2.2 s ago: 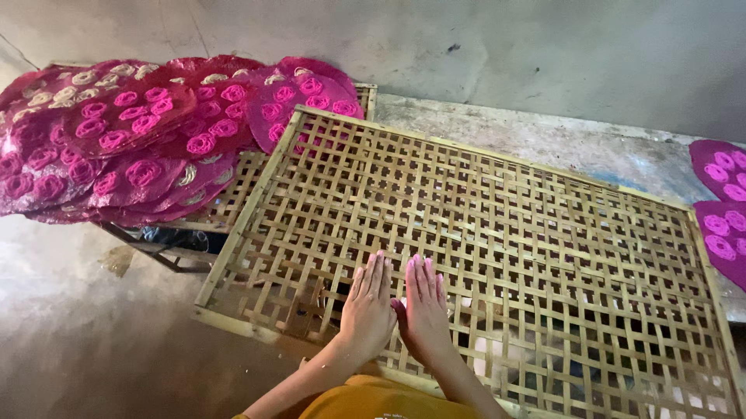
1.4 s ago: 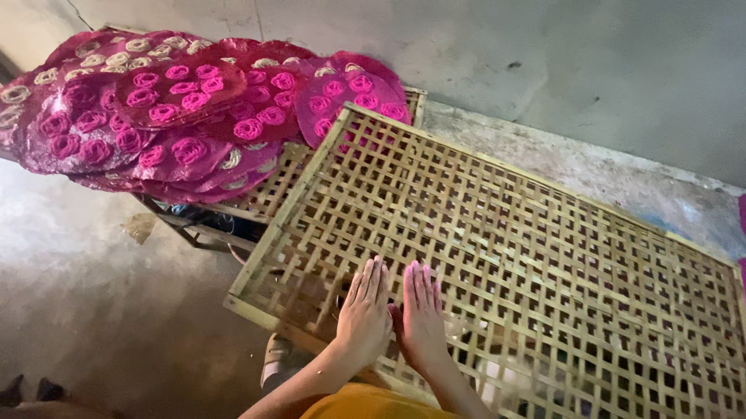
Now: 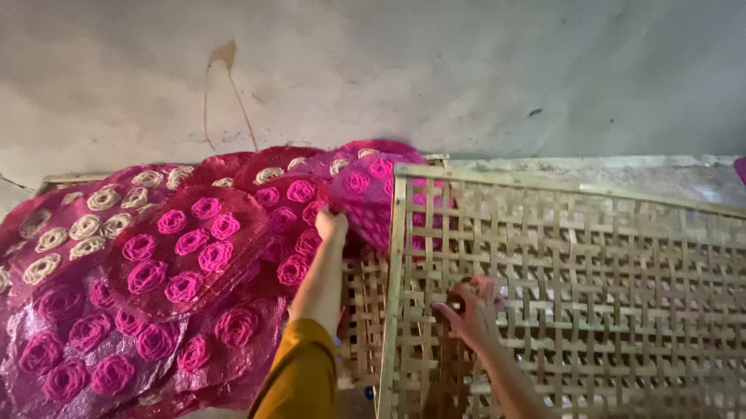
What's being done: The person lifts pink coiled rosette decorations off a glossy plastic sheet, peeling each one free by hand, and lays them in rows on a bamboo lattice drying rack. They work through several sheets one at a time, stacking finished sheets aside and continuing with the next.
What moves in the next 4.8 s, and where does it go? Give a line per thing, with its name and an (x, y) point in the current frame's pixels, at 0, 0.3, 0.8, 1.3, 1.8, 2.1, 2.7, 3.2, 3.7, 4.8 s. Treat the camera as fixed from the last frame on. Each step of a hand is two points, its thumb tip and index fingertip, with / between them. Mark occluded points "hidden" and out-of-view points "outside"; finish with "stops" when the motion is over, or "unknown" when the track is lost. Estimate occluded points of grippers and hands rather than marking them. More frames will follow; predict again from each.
round glossy pink plastic sheet: (375, 198) (302, 223) (261, 254) (323, 158) (465, 314) (444, 316) (444, 324) stops
round glossy red plastic sheet: hidden (353, 236) (296, 192) (375, 225) hidden hidden hidden hidden hidden hidden
pink coiled rosette: hidden hidden hidden hidden (434, 259) (418, 264) (406, 270) (426, 211) (398, 200) (398, 200)
pink coiled rosette: hidden hidden hidden hidden (408, 287) (392, 291) (392, 310) (398, 311) (404, 311) (420, 203)
pink coiled rosette: hidden hidden hidden hidden (480, 255) (459, 260) (453, 262) stops
pink coiled rosette: hidden hidden hidden hidden (437, 345) (416, 338) (420, 348) stops
pink coiled rosette: hidden hidden hidden hidden (491, 297) (470, 293) stops
pink coiled rosette: hidden hidden hidden hidden (466, 321) (443, 313) (444, 319) stops
pink coiled rosette: hidden hidden hidden hidden (514, 307) (485, 313) hidden hidden hidden hidden
pink coiled rosette: hidden hidden hidden hidden (506, 344) (481, 338) stops
pink coiled rosette: hidden hidden hidden hidden (476, 372) (452, 367) (458, 373) stops
left hand: (345, 204)/(336, 200) (261, 217)/(265, 210) (208, 265)/(208, 260) (337, 150)/(333, 141) (390, 303)/(377, 282) (366, 331)/(354, 299) (388, 313)/(383, 288) (400, 308)/(395, 301) (407, 303)/(405, 302) (403, 315)/(404, 298)
right hand: (438, 306)/(453, 291) (431, 292)/(449, 281) (426, 283)/(441, 276) (422, 300)/(441, 272) (565, 332)/(530, 320) (490, 305)/(492, 293) (408, 284)/(410, 281) (426, 200)/(424, 197) (413, 201)/(409, 199) (435, 196)/(431, 187)

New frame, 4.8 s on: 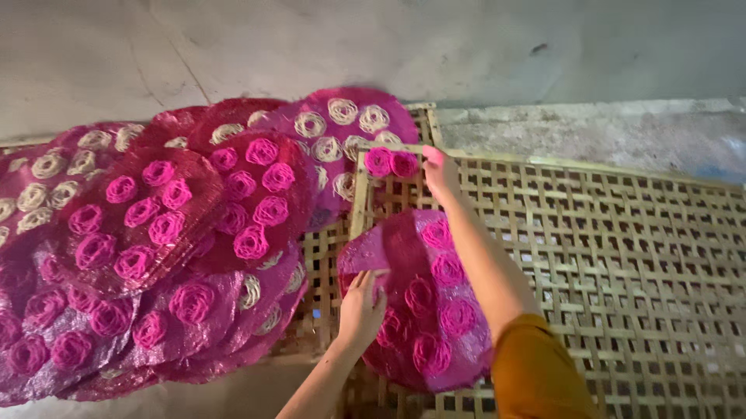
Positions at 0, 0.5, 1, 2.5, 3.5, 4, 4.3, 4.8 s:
pink coiled rosette: (437, 234) (432, 232) (431, 162) stops
pink coiled rosette: (390, 328) (390, 328) (394, 329) (457, 168) stops
pink coiled rosette: (448, 269) (448, 269) (448, 269) (448, 269) (482, 169) stops
pink coiled rosette: (420, 296) (420, 296) (420, 296) (420, 296) (419, 280) (431, 235) (476, 206) (504, 169)
left hand: (380, 290)/(382, 271) (378, 327)/(379, 310) (378, 332)/(388, 311) (414, 296)/(406, 283) (411, 275)/(406, 256) (420, 245)/(407, 215) (461, 269)/(459, 221) (422, 306)/(421, 269)
right hand: (422, 155)/(418, 145) (434, 242)/(437, 240) (432, 150)/(429, 142) (435, 220)/(436, 215) (478, 158)/(480, 148) (451, 201)/(447, 209) (477, 204)/(467, 198) (504, 158)/(504, 148)

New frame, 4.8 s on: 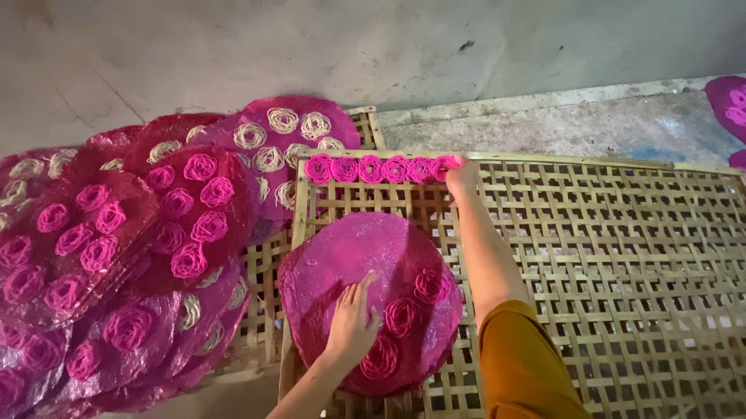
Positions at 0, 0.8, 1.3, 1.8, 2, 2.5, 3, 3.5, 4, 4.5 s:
pink coiled rosette: (432, 285) (424, 277) (469, 170) (462, 169) stops
pink coiled rosette: (401, 317) (401, 317) (413, 321) (420, 240) (435, 229) (481, 167) stops
pink coiled rosette: (380, 357) (380, 357) (380, 357) (380, 357) (380, 357) (380, 357) (377, 351) (453, 247) (503, 171) (488, 169)
left hand: (373, 310)/(370, 272) (397, 308)/(396, 300) (411, 314)/(410, 307) (409, 248)/(407, 231) (438, 270)/(440, 243) (360, 364)/(352, 333) (368, 342)/(367, 335) (460, 294)/(450, 266) (398, 314)/(388, 292) (361, 324)/(351, 302)
right hand: (450, 157)/(449, 147) (432, 282)/(433, 277) (469, 157)/(469, 150) (435, 219)/(420, 241) (442, 225)/(439, 226) (485, 148)/(486, 148) (486, 157)/(495, 152) (452, 240)/(447, 240) (502, 154)/(503, 153) (477, 159)/(481, 159)

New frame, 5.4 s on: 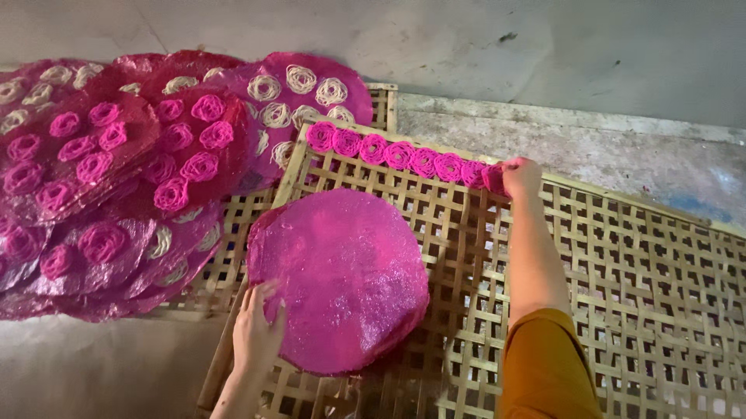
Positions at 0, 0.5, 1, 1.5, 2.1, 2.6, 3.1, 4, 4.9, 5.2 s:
round glossy pink plastic sheet: (338, 282) (338, 282) (340, 283) (515, 317) (507, 344) stops
round glossy red plastic sheet: hidden hidden (255, 264) (281, 299) (261, 308) (253, 291) (235, 281) (179, 250) stops
pink coiled rosette: hidden hidden hidden (289, 232) (305, 241) (297, 227) (305, 216) (329, 163) (322, 163) (322, 163)
pink coiled rosette: hidden hidden hidden (337, 235) hidden hidden hidden (283, 207) (340, 185) (329, 183)
pink coiled rosette: hidden hidden hidden (365, 263) (352, 265) (345, 262) hidden hidden hidden hidden
pink coiled rosette: hidden hidden hidden (304, 273) hidden hidden hidden hidden (221, 235) (221, 235)
pink coiled rosette: hidden hidden hidden (306, 308) hidden hidden (260, 289) (207, 266) stops
pink coiled rosette: hidden hidden hidden (312, 352) (277, 362) (277, 347) (248, 333) (198, 307) stops
pink coiled rosette: hidden hidden hidden (289, 320) hidden hidden (245, 305) hidden (183, 270) (183, 270)
pink coiled rosette: hidden hidden hidden (229, 316) (201, 326) (196, 305) (183, 291) (118, 253) stops
pink coiled rosette: hidden hidden hidden (244, 264) (241, 269) (237, 252) (223, 238) (155, 210) stops
left hand: (282, 303)/(272, 283) (254, 255)/(253, 249) (274, 263)/(263, 266) (235, 264)/(239, 259) (261, 244)/(280, 246) (246, 232)/(266, 232) (228, 223)/(241, 212) (277, 216)/(265, 196) (285, 229)/(285, 211) (286, 238)/(293, 214)
right hand: (504, 162)/(502, 161) (339, 240)/(338, 229) (324, 253)/(328, 253) (577, 318)/(588, 310) (297, 232)/(309, 229) (296, 224)/(300, 222) (320, 218)/(320, 217) (347, 156)/(347, 145) (342, 176)/(338, 162) (335, 181)/(332, 161)

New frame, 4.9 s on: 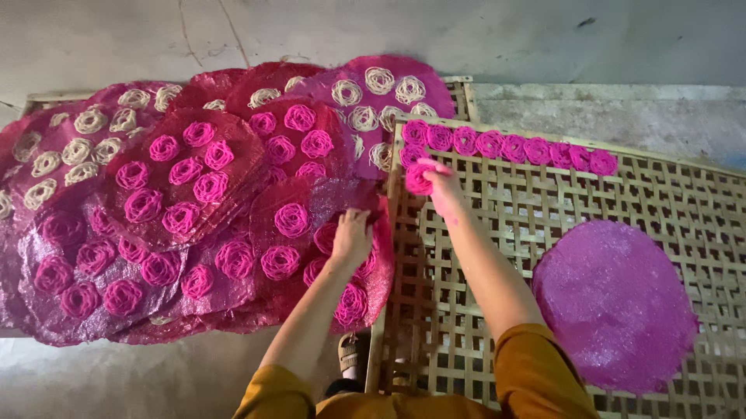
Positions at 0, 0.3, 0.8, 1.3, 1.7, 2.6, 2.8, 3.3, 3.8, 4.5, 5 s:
pink coiled rosette: hidden hidden hidden (387, 234) (433, 237) (412, 206) stops
pink coiled rosette: (328, 237) (328, 237) (328, 237) (328, 237) (328, 237) (328, 237) (317, 232) (399, 232) (414, 224) stops
pink coiled rosette: (364, 263) (364, 263) (364, 263) (364, 263) (364, 263) (364, 263) (364, 263) (364, 263) (364, 263) (408, 257) (410, 252)
pink coiled rosette: (350, 304) (350, 304) (350, 304) (350, 304) (350, 304) (350, 304) (350, 304) (350, 304) (350, 304) (350, 304) (331, 301)
left hand: (369, 225)/(366, 208) (368, 233)/(370, 210) (377, 231)/(376, 210) (376, 231)/(374, 223) (360, 247)/(356, 229) (315, 232)/(306, 210) (313, 225)/(302, 211) (358, 257)/(350, 237) (337, 249)/(332, 239) (328, 298)/(327, 271) (332, 289)/(328, 275)
right hand: (421, 168)/(415, 155) (413, 174)/(408, 155) (425, 189)/(425, 176) (403, 251)/(411, 233) (440, 236)/(434, 231) (405, 205)/(415, 192) (376, 249)/(377, 236) (405, 230)/(398, 221) (412, 225)/(422, 204) (418, 249)/(414, 238) (410, 254)/(416, 236)

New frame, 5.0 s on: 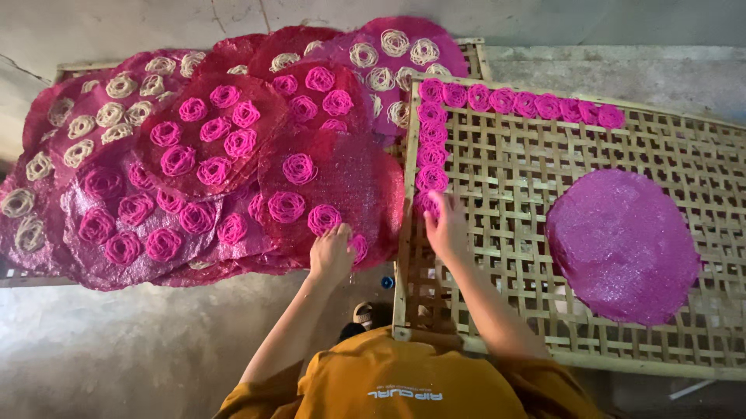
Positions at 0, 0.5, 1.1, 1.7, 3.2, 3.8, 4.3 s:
pink coiled rosette: (356, 247) (421, 240) (425, 232) (431, 235) stops
pink coiled rosette: (324, 220) (324, 220) (334, 224) (422, 264) stops
pink coiled rosette: (286, 207) (286, 207) (286, 207) (292, 209) (425, 290) (422, 292) hidden
pink coiled rosette: (300, 169) (300, 169) (300, 169) (300, 169) (302, 175) (337, 183) (429, 286)
left hand: (351, 246)/(348, 232) (344, 222)/(331, 197) (340, 226)/(331, 231) (289, 211)/(273, 189) (297, 175)/(276, 168) (336, 187)/(333, 180) (370, 266)/(366, 234)
right hand: (426, 211)/(431, 194) (428, 231)/(418, 222) (424, 235)/(427, 217) (429, 263)/(427, 250) (431, 286)/(439, 268) (400, 242)/(396, 234) (438, 288)/(434, 286)

